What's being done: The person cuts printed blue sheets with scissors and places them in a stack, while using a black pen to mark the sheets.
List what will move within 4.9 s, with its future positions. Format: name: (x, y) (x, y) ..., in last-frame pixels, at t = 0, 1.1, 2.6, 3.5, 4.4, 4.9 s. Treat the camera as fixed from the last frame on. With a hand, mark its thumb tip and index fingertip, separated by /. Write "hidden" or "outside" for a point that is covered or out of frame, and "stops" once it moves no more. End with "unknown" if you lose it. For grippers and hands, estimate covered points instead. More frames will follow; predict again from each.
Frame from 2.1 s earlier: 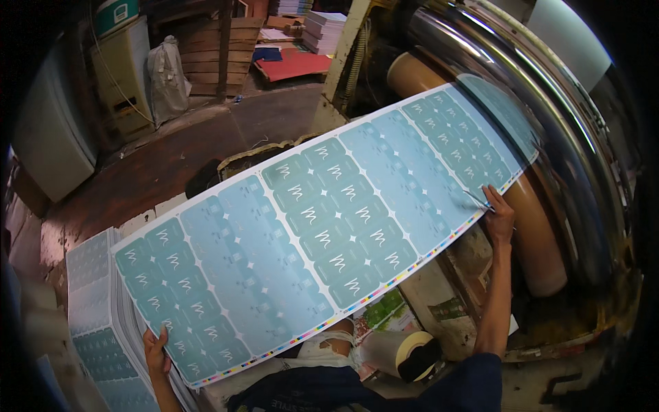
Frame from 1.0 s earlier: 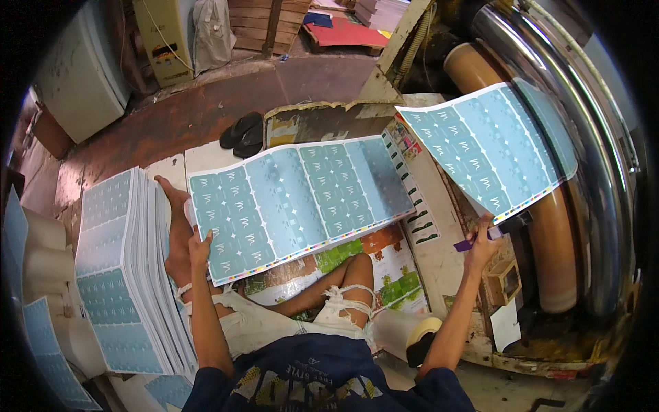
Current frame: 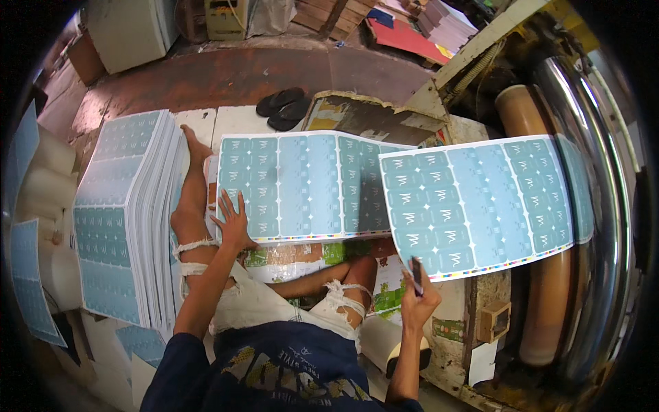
purple-handled knife: (417, 277) (444, 272) (549, 240) (516, 267) (431, 302) (393, 298)
blue and teal printed sheet: (478, 206) (472, 197) (375, 197) (328, 189) (317, 185) (318, 163)
blue and teal printed sheet: hidden hidden (554, 182) (528, 186) (491, 203) (479, 198)
left hand: (256, 241)/(242, 192) (343, 227)/(340, 219) (195, 227)/(192, 209) (227, 190)/(227, 180) (247, 243)/(235, 194) (391, 235)/(387, 223)
right hand: (409, 276)/(416, 261) (449, 289)/(449, 270) (554, 250)/(563, 236) (514, 266)/(521, 239) (433, 302)/(436, 272) (397, 300)/(393, 276)

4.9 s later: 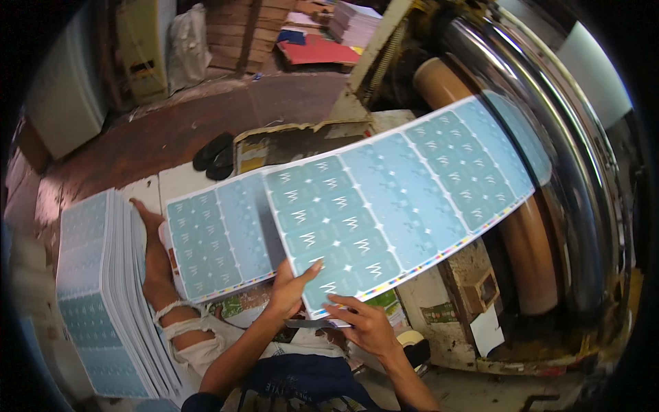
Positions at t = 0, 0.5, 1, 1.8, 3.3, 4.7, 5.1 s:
purple-handled knife: (338, 322) (454, 227) (507, 216) (513, 187) (389, 301) (352, 328) (492, 228)
blue and teal printed sheet: (399, 199) (394, 197) (368, 203) (346, 215) (258, 233) (226, 226) (226, 226)
blue and teal printed sheet: hidden hidden (505, 139) (495, 136) (404, 207) (422, 179) (421, 186)
left hand: (320, 264)/(317, 253) (280, 276)/(272, 260) (250, 282)/(242, 265) (217, 298)/(211, 285) (202, 298)/(184, 261) (318, 247)/(315, 235) (309, 245)/(297, 225)
right hand: (345, 322)/(330, 303) (458, 248)/(453, 239) (514, 206)/(509, 205) (521, 194)/(522, 180) (401, 297)/(394, 279) (356, 331)/(344, 310) (496, 235)/(489, 228)

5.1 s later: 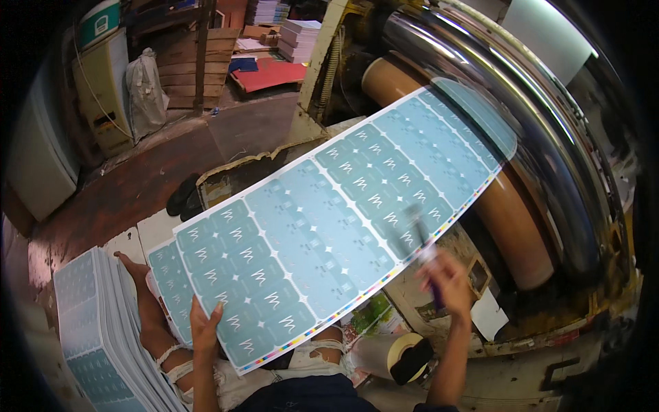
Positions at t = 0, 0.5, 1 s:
purple-handled knife: (426, 254) (477, 205) (460, 196)
blue and teal printed sheet: (335, 221) (332, 227) (304, 244)
blue and teal printed sheet: hidden (465, 125) (453, 135)
left hand: (221, 307)/(212, 288) (214, 308)/(205, 289) (182, 333)/(173, 316)
right hand: (431, 263)/(425, 254) (481, 198)/(475, 200) (480, 198)/(476, 180)

